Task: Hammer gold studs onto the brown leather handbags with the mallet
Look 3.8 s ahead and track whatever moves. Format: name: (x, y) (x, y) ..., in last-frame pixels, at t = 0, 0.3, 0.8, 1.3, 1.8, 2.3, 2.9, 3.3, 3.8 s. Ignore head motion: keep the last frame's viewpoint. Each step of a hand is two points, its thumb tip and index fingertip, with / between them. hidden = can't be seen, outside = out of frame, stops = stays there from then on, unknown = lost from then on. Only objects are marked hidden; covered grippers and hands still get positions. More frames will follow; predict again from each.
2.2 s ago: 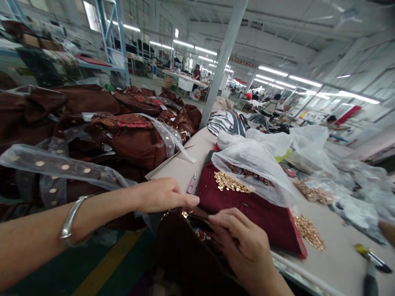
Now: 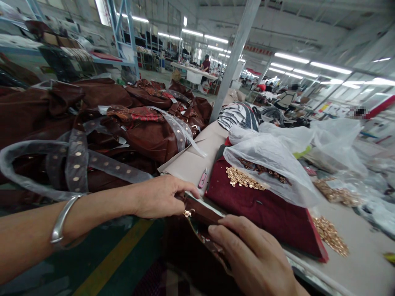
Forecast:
brown leather handbag: (194, 255) (194, 255) (194, 250) (200, 251) (196, 249) (199, 249) (195, 261) (196, 264) (194, 264)
small brown leather zipper pull strip: (202, 210) (201, 213) (200, 213) (203, 213) (200, 214) (208, 224) (197, 236) (203, 246) (203, 245)
left hand: (181, 210)/(199, 205) (187, 211)/(200, 199) (184, 214)/(196, 205) (192, 216)/(200, 201) (184, 218)/(198, 208) (179, 211)/(188, 209) (167, 228)/(185, 221) (193, 236)/(195, 226) (185, 234)/(194, 229)
right hand: (219, 240)/(210, 232) (215, 240)/(205, 233) (218, 236)/(206, 233) (219, 238)/(210, 233) (216, 238)/(202, 235) (229, 240)/(218, 235) (218, 255)/(205, 249) (230, 269)/(217, 266) (230, 268)/(215, 261)

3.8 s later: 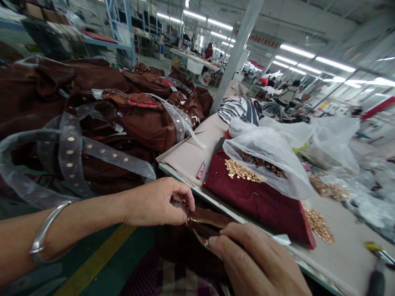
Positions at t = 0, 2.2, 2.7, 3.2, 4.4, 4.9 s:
brown leather handbag: (193, 248) (234, 222) (237, 214) (240, 215) hidden hidden
yellow-tipped mallet with black handle: (379, 269) (379, 269) (379, 269) outside (355, 258) (374, 274)
small brown leather zipper pull strip: (202, 230) hidden (257, 207) stops
left hand: (184, 221)/(192, 216) (231, 211)/(248, 202) (228, 203)/(244, 198) (231, 204)/(247, 201) unknown
right hand: (230, 252)/(214, 245) (241, 198)/(238, 198) (320, 222)/(322, 219) (392, 284)/(387, 282) (359, 277)/(363, 270) (322, 232)/(315, 228)

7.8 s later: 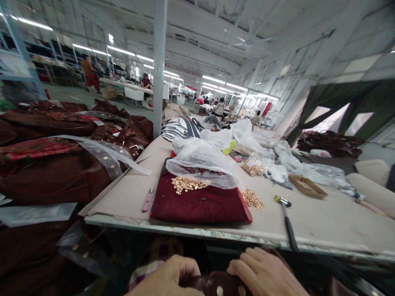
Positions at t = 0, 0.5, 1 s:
brown leather handbag: (216, 285) (219, 280) (222, 276)
right hand: (237, 285)/(233, 280) (183, 199)/(181, 196) (186, 203)/(185, 205)

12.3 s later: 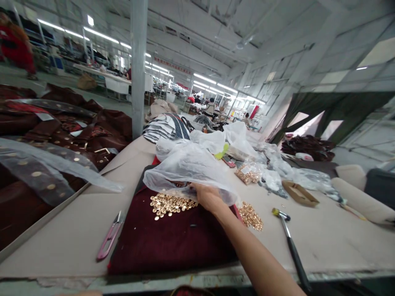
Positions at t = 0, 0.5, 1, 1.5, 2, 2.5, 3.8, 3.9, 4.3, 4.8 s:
brown leather handbag: hidden hidden outside hidden hidden hidden (172, 290) (166, 278) (167, 282) outside
yellow-tipped mallet with black handle: (290, 242) (290, 242) (290, 242) (290, 242) (290, 242) (290, 242) (290, 242) (290, 242) (297, 236) (222, 255)
small brown leather zipper pull strip: hidden (195, 198) (170, 288) outside hidden hidden (199, 254) stops
right hand: (195, 191)/(189, 187) (193, 195)/(196, 197) outside/(162, 294) outside unknown

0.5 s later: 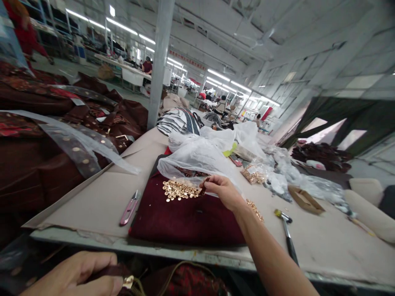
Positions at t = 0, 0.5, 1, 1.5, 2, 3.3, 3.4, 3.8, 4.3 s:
brown leather handbag: hidden outside outside hidden hidden (179, 258) (174, 249) (175, 252) (168, 270)
yellow-tipped mallet with black handle: (288, 236) (288, 236) (288, 236) (288, 236) (288, 236) (288, 236) (288, 236) (297, 237) (224, 239)
small brown leather zipper pull strip: (204, 187) (183, 249) (149, 287) outside outside (203, 235) stops
right hand: (202, 184)/(204, 186) (177, 251)/(176, 253) outside outside outside (235, 227)/(232, 221) (261, 230)/(263, 223) (294, 250)/(292, 246) (243, 285)/(234, 250)

